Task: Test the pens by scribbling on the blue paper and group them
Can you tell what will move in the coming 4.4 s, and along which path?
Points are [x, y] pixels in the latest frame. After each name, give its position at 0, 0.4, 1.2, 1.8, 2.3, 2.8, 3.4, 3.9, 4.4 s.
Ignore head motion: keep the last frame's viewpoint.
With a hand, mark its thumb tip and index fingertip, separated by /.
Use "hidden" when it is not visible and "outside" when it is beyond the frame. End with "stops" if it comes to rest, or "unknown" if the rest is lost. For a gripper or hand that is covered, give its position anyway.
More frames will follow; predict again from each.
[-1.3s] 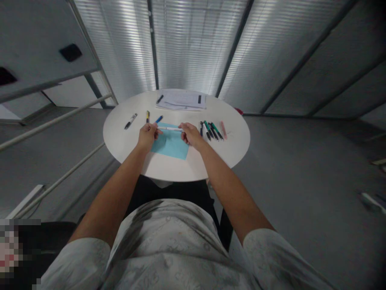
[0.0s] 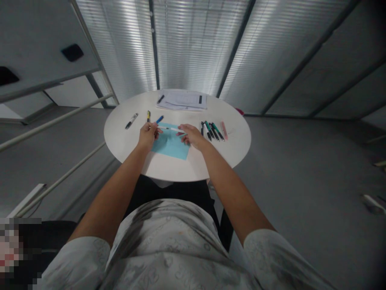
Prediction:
white pen: [173, 130] [186, 123] [189, 128] [184, 131] [186, 130] [184, 131] [187, 128] stops
thin pen refill: hidden [162, 125] [161, 125] [167, 129] [171, 127] [174, 130] [174, 134] stops
right hand: [178, 127]/[179, 128] [187, 121]/[189, 122] [186, 128]/[183, 127] [180, 135]/[176, 129] [180, 131]/[178, 132] [181, 133]/[178, 132] [185, 132]/[179, 128] [191, 132]/[187, 128] [187, 131]/[183, 129]

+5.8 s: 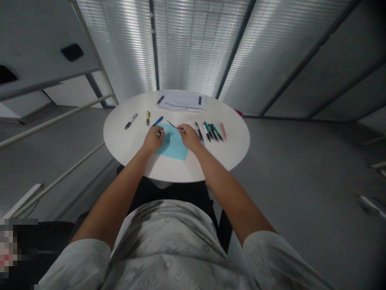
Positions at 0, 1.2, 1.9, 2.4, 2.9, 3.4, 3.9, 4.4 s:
white pen: [183, 130] [180, 131] [179, 131] [180, 132] [184, 126] [178, 131] [174, 132] [173, 132]
left hand: [163, 133]/[165, 132] [169, 135]/[171, 133] [170, 136]/[173, 135] [171, 137]/[173, 136] [170, 135]/[176, 130] [170, 137]/[176, 131] [169, 136]/[175, 133] [169, 135]/[173, 133]
right hand: [180, 130]/[175, 129] [183, 122]/[180, 128] [174, 126]/[177, 129] [179, 121]/[177, 130] [186, 115]/[180, 126] [179, 123]/[179, 128] [176, 125]/[176, 129] [175, 127]/[176, 130]

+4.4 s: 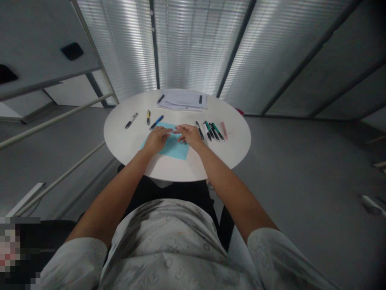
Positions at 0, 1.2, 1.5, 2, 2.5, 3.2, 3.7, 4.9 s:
white pen: [173, 131] [173, 131] [172, 129] [174, 127] [181, 133] [192, 120] stops
left hand: [169, 134]/[173, 132] [170, 134]/[172, 132] [171, 134]/[174, 130] [169, 131]/[172, 126] [169, 129]/[169, 125] [169, 131]/[171, 126] [169, 133]/[173, 129] [170, 133]/[174, 130]
right hand: [175, 126]/[176, 129] [174, 126]/[176, 128] [176, 124]/[178, 122] [184, 120]/[180, 119] [182, 136]/[178, 133] [186, 115]/[187, 120] [192, 109]/[188, 118] [194, 110]/[192, 119]

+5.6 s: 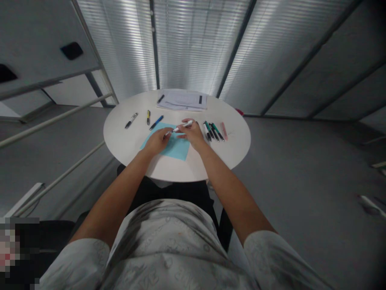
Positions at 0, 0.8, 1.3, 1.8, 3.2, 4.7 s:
right hand: [177, 124]/[183, 122] [177, 127]/[183, 125] [182, 123]/[184, 128] [181, 123]/[185, 133] [181, 122]/[185, 128] [181, 125]/[183, 128]

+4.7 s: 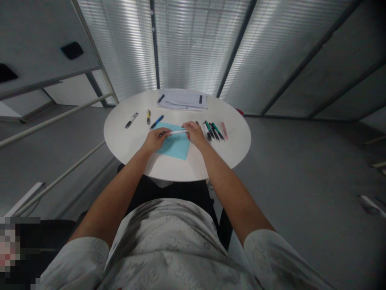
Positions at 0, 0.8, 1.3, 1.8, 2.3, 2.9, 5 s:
white pen: [176, 132] [177, 130] [178, 130] [181, 127] [189, 126] [194, 123] [200, 124]
left hand: [170, 133]/[172, 133] [171, 133]/[173, 134] [171, 133]/[173, 133] [171, 133]/[172, 133] [162, 124]/[167, 131] [157, 122]/[164, 132] [161, 125]/[165, 135]
right hand: [181, 124]/[183, 127] [182, 122]/[185, 124] [185, 123]/[186, 123] [187, 114]/[184, 121] [201, 111]/[194, 123] [210, 108]/[198, 121] [193, 122]/[190, 126]

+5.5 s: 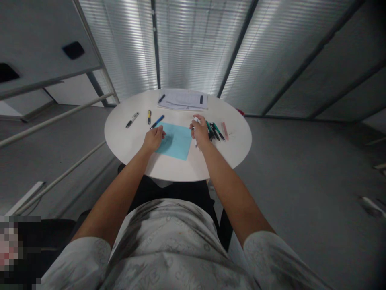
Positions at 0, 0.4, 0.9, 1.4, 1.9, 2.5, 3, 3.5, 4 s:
white pen: [197, 125] [201, 126] [205, 127] [204, 126] [205, 130] stops
left hand: [162, 126]/[165, 136] [162, 125]/[165, 136] [162, 126]/[165, 136] [162, 126]/[165, 136] [155, 129]/[157, 126] [148, 134]/[145, 132] [148, 134]/[147, 132] [157, 134]/[158, 130] [156, 134]/[157, 131]

